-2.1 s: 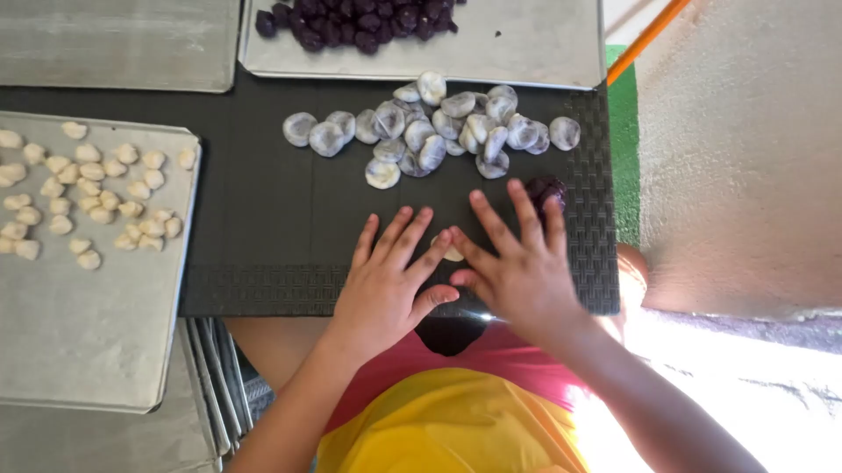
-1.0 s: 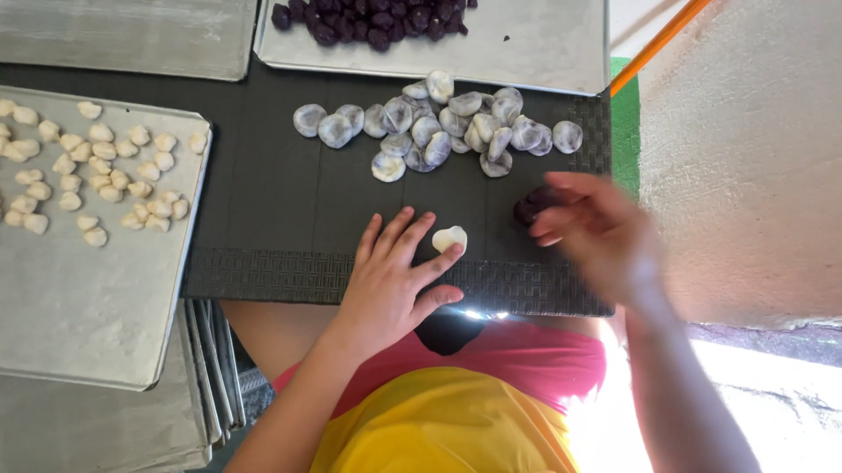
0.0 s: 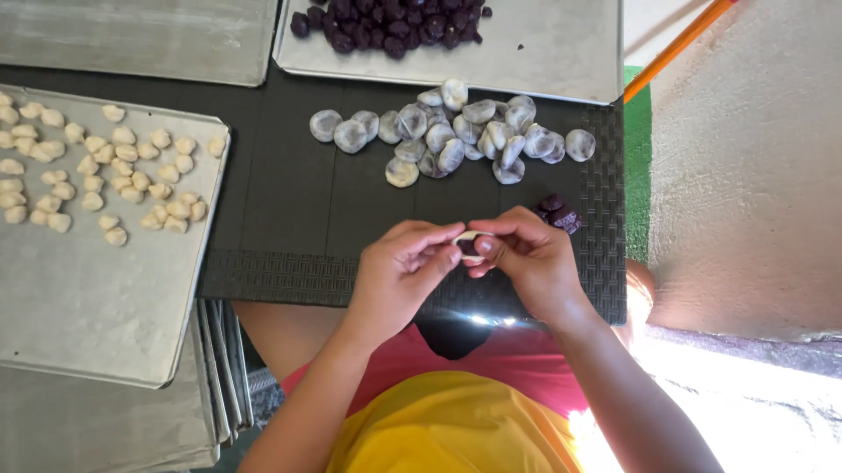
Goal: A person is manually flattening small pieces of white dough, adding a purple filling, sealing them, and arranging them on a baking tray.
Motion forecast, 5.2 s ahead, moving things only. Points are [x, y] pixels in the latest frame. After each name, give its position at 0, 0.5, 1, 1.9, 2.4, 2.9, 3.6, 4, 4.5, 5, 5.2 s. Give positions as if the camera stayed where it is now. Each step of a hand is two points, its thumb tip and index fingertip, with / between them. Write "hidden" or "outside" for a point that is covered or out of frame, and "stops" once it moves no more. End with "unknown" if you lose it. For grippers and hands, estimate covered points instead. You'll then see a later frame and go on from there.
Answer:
white dough piece: [470, 246] [463, 248] [456, 251] [461, 260] [493, 197] [535, 116] stops
white dough piece: hidden hidden hidden hidden hidden hidden [299, 204] [470, 233] [468, 240] stops
left hand: [459, 254]/[458, 230] [452, 250]/[453, 245] [453, 253]/[447, 216] [334, 219]/[340, 216] [191, 222]/[160, 188] [197, 216]/[183, 200] [302, 209]/[293, 182] [429, 248]/[432, 211] [475, 293]/[471, 235] [465, 284]/[460, 233] [467, 286]/[460, 234]
right hand: [478, 242]/[476, 225] [459, 252]/[457, 233] [457, 256]/[459, 225] [450, 267]/[456, 221] [518, 174]/[520, 172] [512, 239]/[514, 218] [468, 264]/[462, 243] [457, 247]/[464, 225] [463, 281]/[466, 239] [559, 249]/[562, 203] [553, 243]/[563, 212]

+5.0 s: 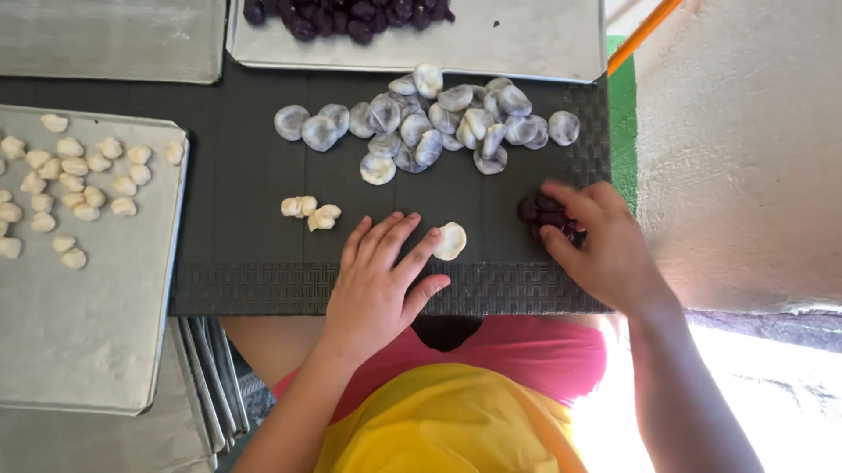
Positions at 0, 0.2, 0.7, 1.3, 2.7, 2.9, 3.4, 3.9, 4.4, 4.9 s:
white dough piece: [449, 240] [449, 239] [450, 240] [445, 246] [448, 254] [450, 251] [457, 252] [549, 87] stops
white dough piece: hidden hidden hidden hidden hidden hidden hidden [378, 258] [416, 250] [449, 244]
purple filling ball: hidden [556, 211] [500, 228] hidden hidden hidden hidden hidden hidden hidden
left hand: [450, 283]/[442, 230] [452, 285]/[442, 231] [444, 248]/[443, 227] [437, 254]/[439, 242] [448, 266]/[424, 211] [447, 269]/[433, 224] [302, 257]/[292, 214] [388, 269]/[372, 234] [452, 281]/[443, 225] [457, 310]/[457, 242]
right hand: [545, 237]/[545, 191] [538, 233]/[547, 200] [493, 250]/[502, 201] [441, 254]/[442, 241] [447, 252]/[448, 221] [445, 260]/[444, 212] [468, 256]/[462, 239] [432, 277]/[429, 234] [436, 261]/[437, 237] [542, 218]/[556, 176]

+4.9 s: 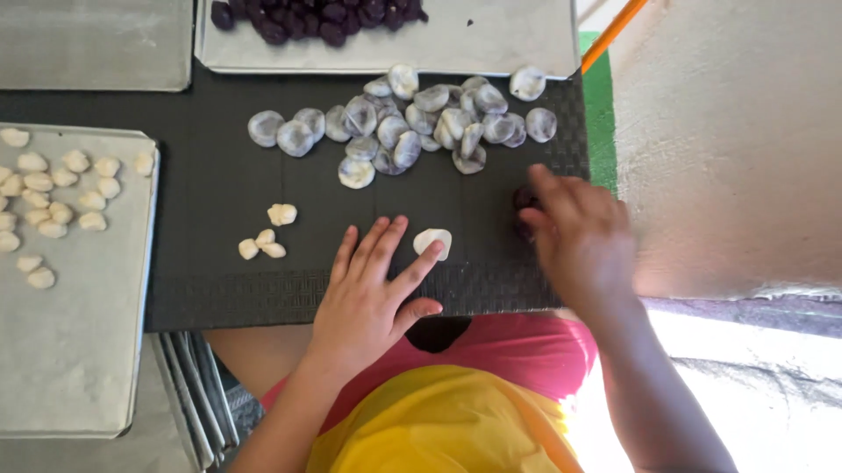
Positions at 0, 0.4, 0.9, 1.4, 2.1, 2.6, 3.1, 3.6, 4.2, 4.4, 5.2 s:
white dough piece: [433, 243] [433, 243] [429, 244] [430, 246] [437, 238] [415, 236] [422, 246] [421, 243] [398, 98] stops
white dough piece: hidden hidden hidden hidden hidden hidden hidden hidden hidden [443, 226] [425, 250]
purple filling ball: hidden [560, 199] [578, 209] [433, 247] [432, 240] hidden hidden hidden hidden hidden hidden
left hand: [444, 309]/[440, 241] [442, 307]/[442, 253] [441, 301]/[443, 258] [426, 236]/[423, 234] [429, 253]/[412, 219] [419, 260]/[420, 246] [389, 239]/[391, 199] [311, 222]/[307, 203] [416, 260]/[405, 243] [356, 232]/[339, 211] [444, 311]/[431, 242]
right hand: [524, 213]/[536, 171] [573, 199]/[567, 178] [591, 215]/[567, 190] [438, 264]/[434, 252] [440, 240]/[439, 219] [428, 235]/[422, 226] [416, 238]/[418, 201] [411, 245]/[406, 205] [388, 262]/[388, 235] [433, 250]/[429, 218] [482, 237]/[483, 187]

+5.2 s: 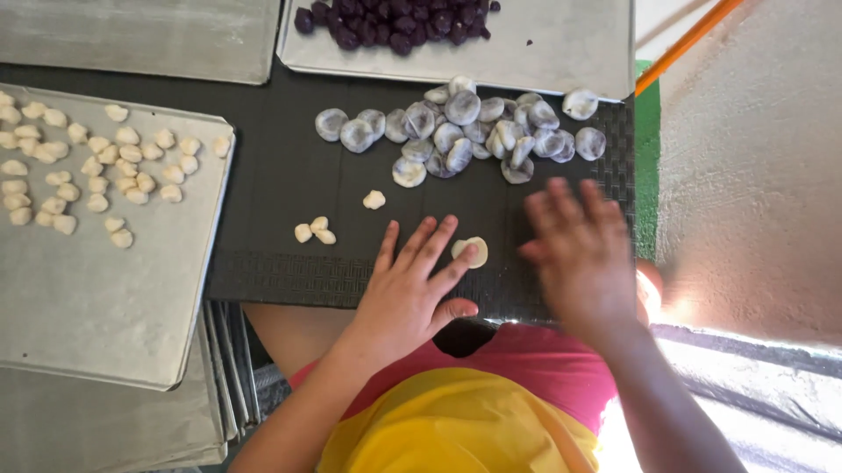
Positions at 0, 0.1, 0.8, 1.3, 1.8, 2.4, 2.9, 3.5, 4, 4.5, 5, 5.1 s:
white dough piece: [470, 252] [470, 252] [470, 257] [470, 261] [483, 242] [463, 254] [461, 257] [472, 237] [571, 155] stops
white dough piece: [374, 200] [374, 200] [374, 200] [374, 200] [374, 200] [374, 200] [374, 200] [385, 208] [425, 226] [462, 244] [465, 240] [460, 246]
purple filling ball: [569, 212] [569, 212] [569, 212] [569, 212] [569, 212] [569, 212] [569, 212] [569, 212] [569, 212] [517, 230] [461, 249] [460, 250]
left hand: [481, 312]/[476, 245] [478, 315]/[477, 255] [468, 245]/[465, 242] [463, 264]/[466, 250] [500, 259]/[491, 216] [463, 251]/[455, 248] [467, 273]/[448, 239] [387, 215]/[392, 190] [462, 262]/[466, 215] [470, 312]/[462, 242] [456, 236]/[449, 234] [456, 233]/[447, 235]
right hand: [523, 247]/[530, 199] [598, 244]/[587, 205] [470, 258]/[476, 242] [473, 261]/[473, 252] [492, 241]/[490, 233] [470, 253]/[470, 230] [454, 260]/[455, 219] [483, 242]/[477, 224] [465, 245]/[463, 233] [531, 221]/[526, 190] [458, 262]/[462, 251] [466, 263]/[466, 253]

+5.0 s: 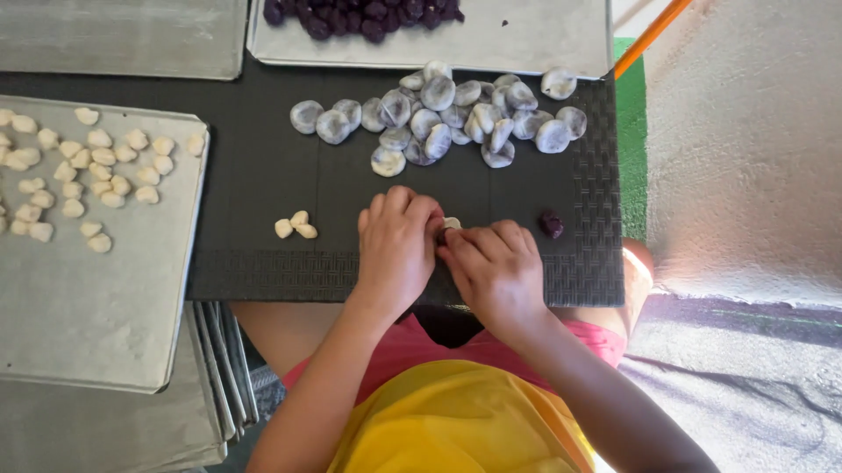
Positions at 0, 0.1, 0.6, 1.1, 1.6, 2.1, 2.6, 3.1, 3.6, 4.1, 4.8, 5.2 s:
white dough piece: [450, 227] [445, 233] [441, 243] [447, 222] [447, 223] [446, 235] [488, 202] [562, 154] stops
white dough piece: [307, 231] [307, 231] [307, 231] [307, 231] [307, 231] [307, 231] [329, 227] [473, 221] [463, 232] [464, 230] [470, 236] [462, 215]
purple filling ball: [551, 225] [551, 225] [551, 225] [551, 225] [551, 225] [551, 225] [551, 225] [551, 225] [515, 226] [475, 228] [470, 243] hidden
left hand: [442, 224]/[434, 223] [441, 221]/[432, 223] [429, 246]/[424, 223] [444, 230]/[432, 214] [445, 237]/[444, 209] [439, 251]/[422, 209] [326, 234]/[327, 225] [440, 231]/[446, 195] [472, 289]/[462, 221] [462, 230]/[459, 225] [461, 250]/[460, 222] [470, 232]/[462, 206]
right hand: [444, 250]/[447, 238] [451, 250]/[452, 240] [440, 259]/[442, 225] [447, 248]/[447, 221] [453, 239]/[451, 211] [440, 252]/[441, 197] [494, 214]/[503, 217] [461, 224]/[471, 201] [462, 252]/[463, 210] [467, 241]/[471, 217] [470, 248]/[469, 224] [482, 215]/[466, 215]

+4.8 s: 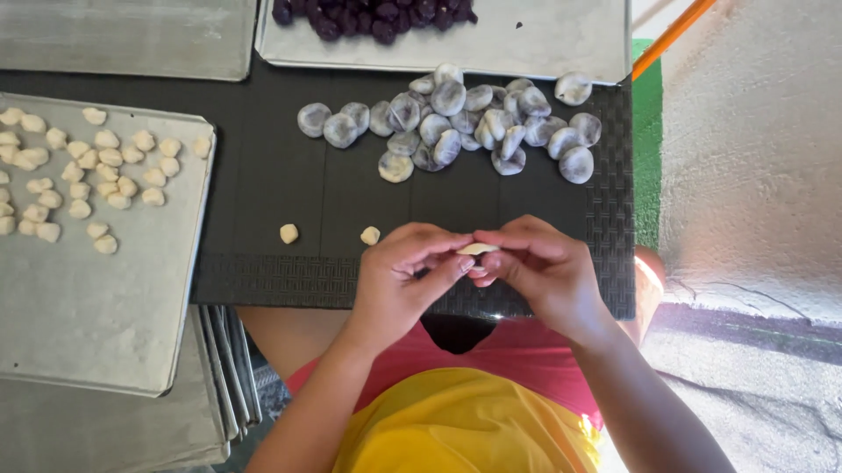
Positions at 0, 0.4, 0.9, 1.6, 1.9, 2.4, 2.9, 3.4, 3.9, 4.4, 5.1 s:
white dough piece: [478, 251] [471, 229] [467, 251] [469, 250] [483, 241] [567, 124] stops
white dough piece: [370, 235] [370, 235] [370, 235] hidden hidden hidden [461, 233] [460, 237] [463, 235] [458, 237] [482, 230]
left hand: [468, 265]/[468, 237] [478, 248]/[470, 221] [467, 249]/[472, 214] [393, 244]/[390, 221] [393, 247]/[396, 234] [456, 251]/[448, 191] [471, 290]/[458, 229] [462, 281]/[453, 237] [454, 237]/[454, 224] [465, 245]/[456, 223] [493, 254]/[486, 218]
right hand: [478, 263]/[477, 239] [491, 229]/[474, 227] [480, 248]/[479, 232] [466, 250]/[465, 214] [487, 245]/[482, 224] [456, 232]/[459, 225] [488, 164]/[475, 165] outside [490, 226]/[485, 190] [457, 239]/[463, 218] [491, 226]/[489, 220]

